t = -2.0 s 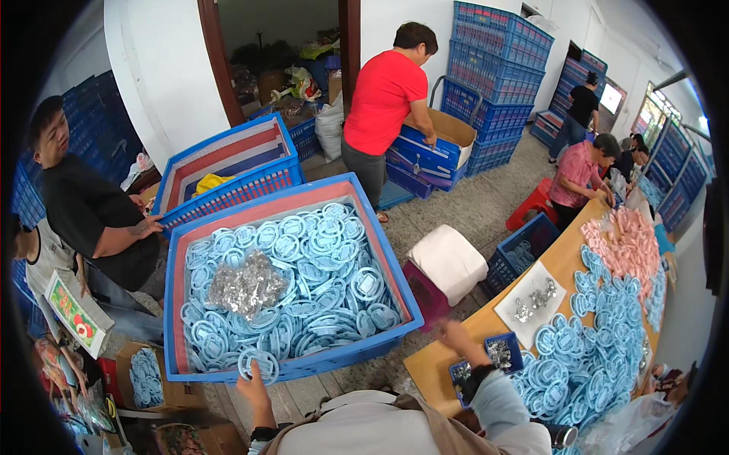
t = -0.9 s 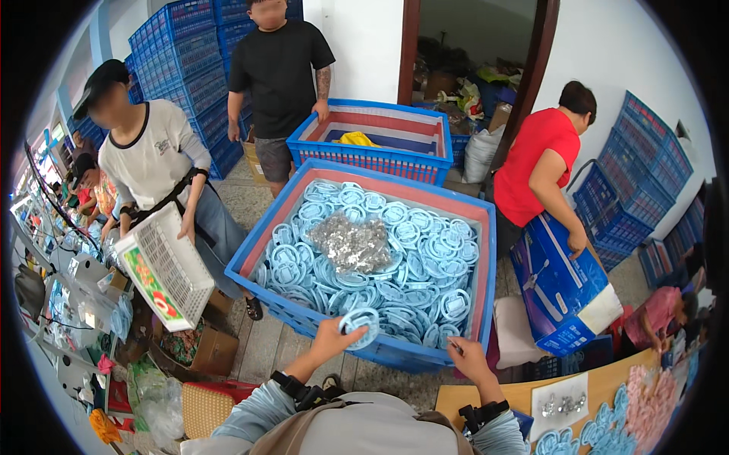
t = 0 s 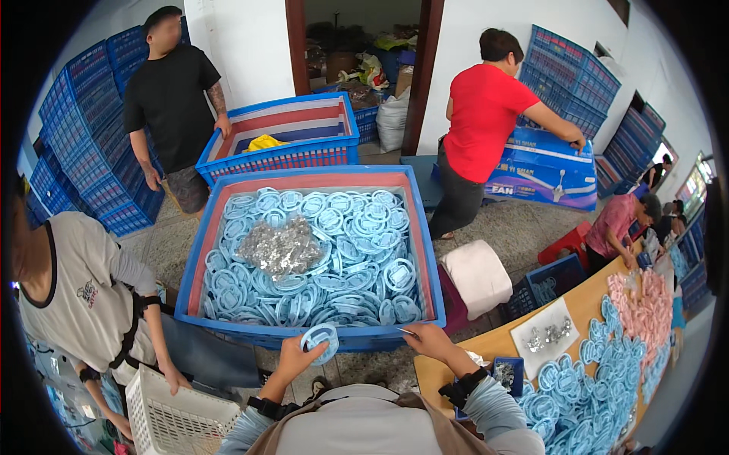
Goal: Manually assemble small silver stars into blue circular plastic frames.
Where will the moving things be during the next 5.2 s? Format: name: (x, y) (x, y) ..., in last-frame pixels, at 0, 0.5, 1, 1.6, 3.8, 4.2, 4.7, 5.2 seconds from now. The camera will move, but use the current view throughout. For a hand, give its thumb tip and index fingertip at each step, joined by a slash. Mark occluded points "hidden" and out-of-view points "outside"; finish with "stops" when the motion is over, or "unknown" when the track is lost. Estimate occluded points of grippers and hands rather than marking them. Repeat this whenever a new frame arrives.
blue circular plastic frame: (320, 344) (327, 342) (337, 336) (377, 300) (384, 307) (428, 322) (415, 327) (374, 312)
thin metal hand tool: (407, 331) (414, 334) (422, 337) (450, 339) (454, 343) (474, 389) (467, 385) (456, 350)
left hand: (324, 347)/(319, 338) (334, 345)/(328, 338) (341, 339)/(338, 334) (382, 298)/(377, 296) (394, 306)/(389, 304) (430, 319)/(432, 315) (417, 330)/(417, 324) (379, 314)/(378, 309)
right hand: (406, 339)/(403, 330) (414, 341)/(412, 334) (421, 342)/(420, 335) (451, 349)/(452, 347) (455, 356)/(459, 349) (467, 395)/(471, 391) (461, 391)/(466, 385) (453, 357)/(456, 348)

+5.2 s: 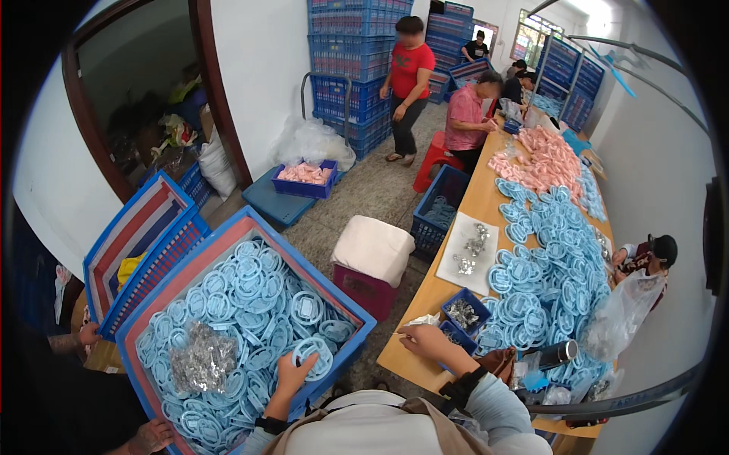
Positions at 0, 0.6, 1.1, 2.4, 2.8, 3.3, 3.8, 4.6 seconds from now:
thin metal hand tool: (403, 333) (398, 329) (408, 330) hidden (388, 333) (382, 334) (387, 336) (380, 338)
left hand: (317, 357)/(313, 353) (318, 353)/(313, 350) (331, 360)/(323, 357) (322, 364)/(315, 358) (318, 365)/(312, 361) (312, 369)/(305, 366) (315, 368)/(308, 363) (310, 368)/(304, 368)

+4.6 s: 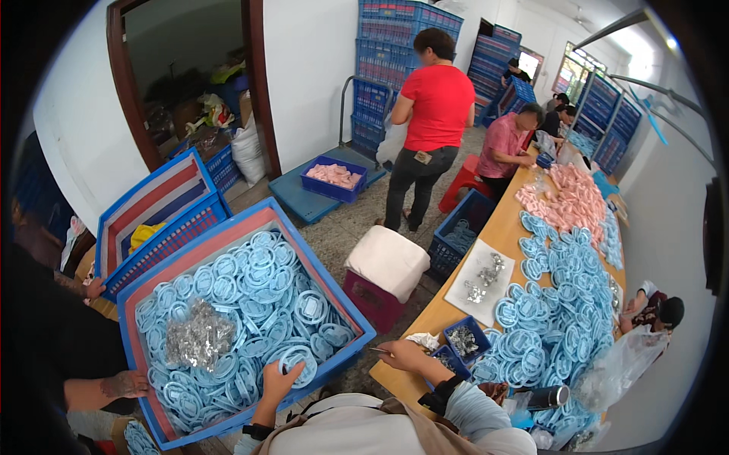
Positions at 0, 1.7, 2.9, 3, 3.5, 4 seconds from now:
blue circular plastic frame: (297, 366) (333, 332) (354, 369) (362, 366) (339, 349) (333, 357)
thin metal hand tool: (377, 350) (367, 316) (359, 349) (369, 346) hidden hidden
left hand: (302, 365)/(296, 365) (314, 321)/(326, 327) (354, 359)/(360, 355) (363, 358)/(369, 355) (333, 340)/(334, 338) (328, 350)/(327, 349)
right hand: (382, 357)/(380, 350) (358, 334)/(351, 320) (367, 352)/(360, 347) (376, 351)/(372, 347) (472, 314)/(472, 313) (456, 304)/(459, 307)

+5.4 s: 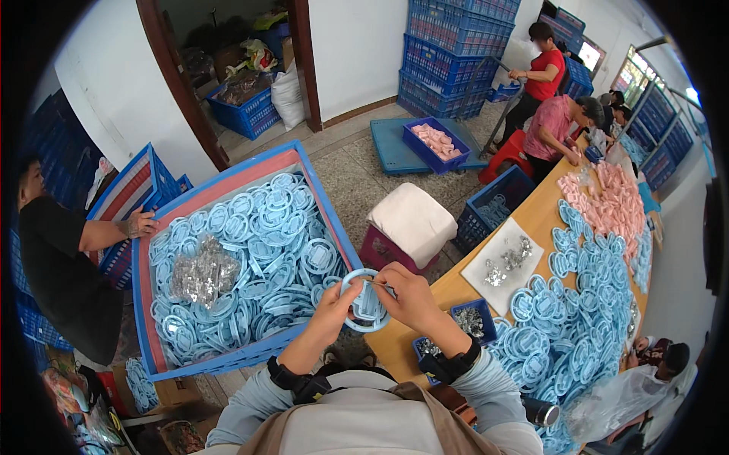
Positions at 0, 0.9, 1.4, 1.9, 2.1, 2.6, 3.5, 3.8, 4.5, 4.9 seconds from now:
blue circular plastic frame: (366, 300) (361, 319) (364, 320) (364, 313) (360, 309) (366, 305) (363, 299) (353, 293) (291, 260) (294, 228)
thin metal hand tool: (376, 282) (364, 306) (381, 331) hidden hidden hidden hidden hidden hidden hidden
left hand: (357, 282)/(365, 286) (355, 302)/(363, 299) (354, 302)/(365, 301) (352, 298)/(362, 298) (349, 292)/(359, 291) (354, 287)/(364, 285) (361, 288)/(364, 282) (348, 280)/(353, 275) (282, 249)/(291, 251) (290, 220)/(295, 222)
right hand: (378, 288)/(381, 282) (375, 313)/(367, 298) (377, 335)/(370, 303) (394, 318)/(375, 302) (388, 319)/(371, 298) (391, 316)/(376, 293) (381, 317)/(375, 291) (388, 292)/(385, 268) (309, 248)/(305, 233) (313, 226)/(313, 211)

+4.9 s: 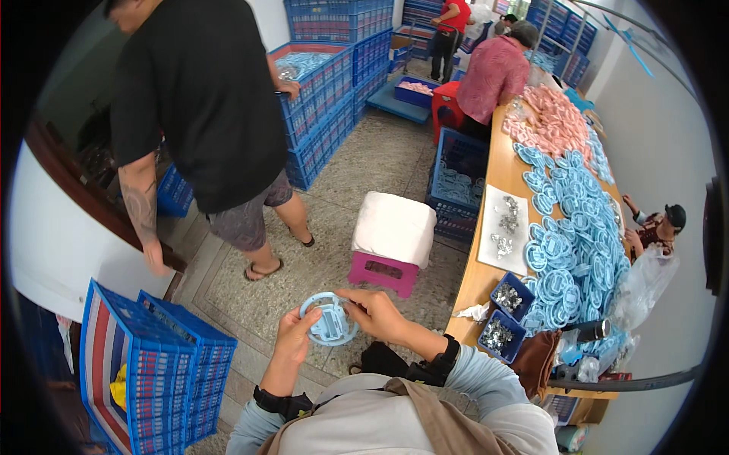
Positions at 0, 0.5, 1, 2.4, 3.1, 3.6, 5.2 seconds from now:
blue circular plastic frame: (329, 318) (353, 237) (395, 217) (434, 227) (498, 227) (501, 218) (491, 211)
thin metal hand tool: hidden hidden (433, 237) (483, 260) (507, 253) (501, 230) (506, 245)
left hand: (317, 311)/(320, 308) (343, 226)/(348, 222) (397, 200)/(402, 204) (439, 216)/(437, 220) (507, 227)/(505, 231) (509, 217)/(510, 223) (498, 203)/(499, 209)
right hand: (351, 308)/(341, 292) (371, 227)/(365, 213) (429, 239)/(442, 224) (483, 263)/(482, 262) (506, 252)/(505, 252) (494, 239)/(501, 238) (506, 248)/(506, 250)

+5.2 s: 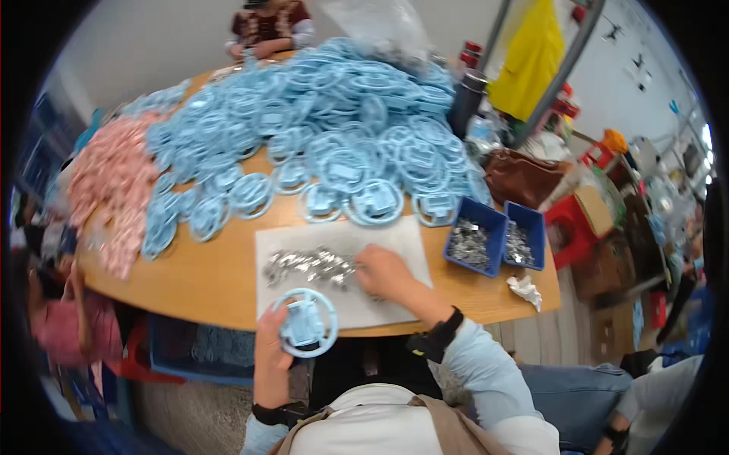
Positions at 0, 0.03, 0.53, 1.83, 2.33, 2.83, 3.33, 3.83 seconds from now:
blue circular plastic frame: (305, 322) (303, 316) (288, 241) (334, 265) (347, 242) (337, 255) (348, 277) (342, 306)
thin metal hand tool: (355, 268) (356, 268) hidden hidden hidden hidden (393, 210) (354, 242)
small silver star: hidden hidden hidden (350, 222) (353, 216) (337, 227) (341, 240) (345, 254)
left hand: (282, 309)/(290, 301) (277, 302)/(287, 295) (299, 216)/(309, 213) (331, 227)/(335, 232) (346, 211)/(350, 220) (328, 228)/(331, 231) (352, 243)/(355, 246) (344, 274)/(347, 270)
right hand: (364, 268)/(364, 265) (359, 272)/(359, 269) (331, 281)/(334, 278) (380, 226)/(382, 217) (510, 297)/(513, 288) (483, 217)/(483, 217) (395, 211)/(382, 205) (353, 254)/(347, 251)

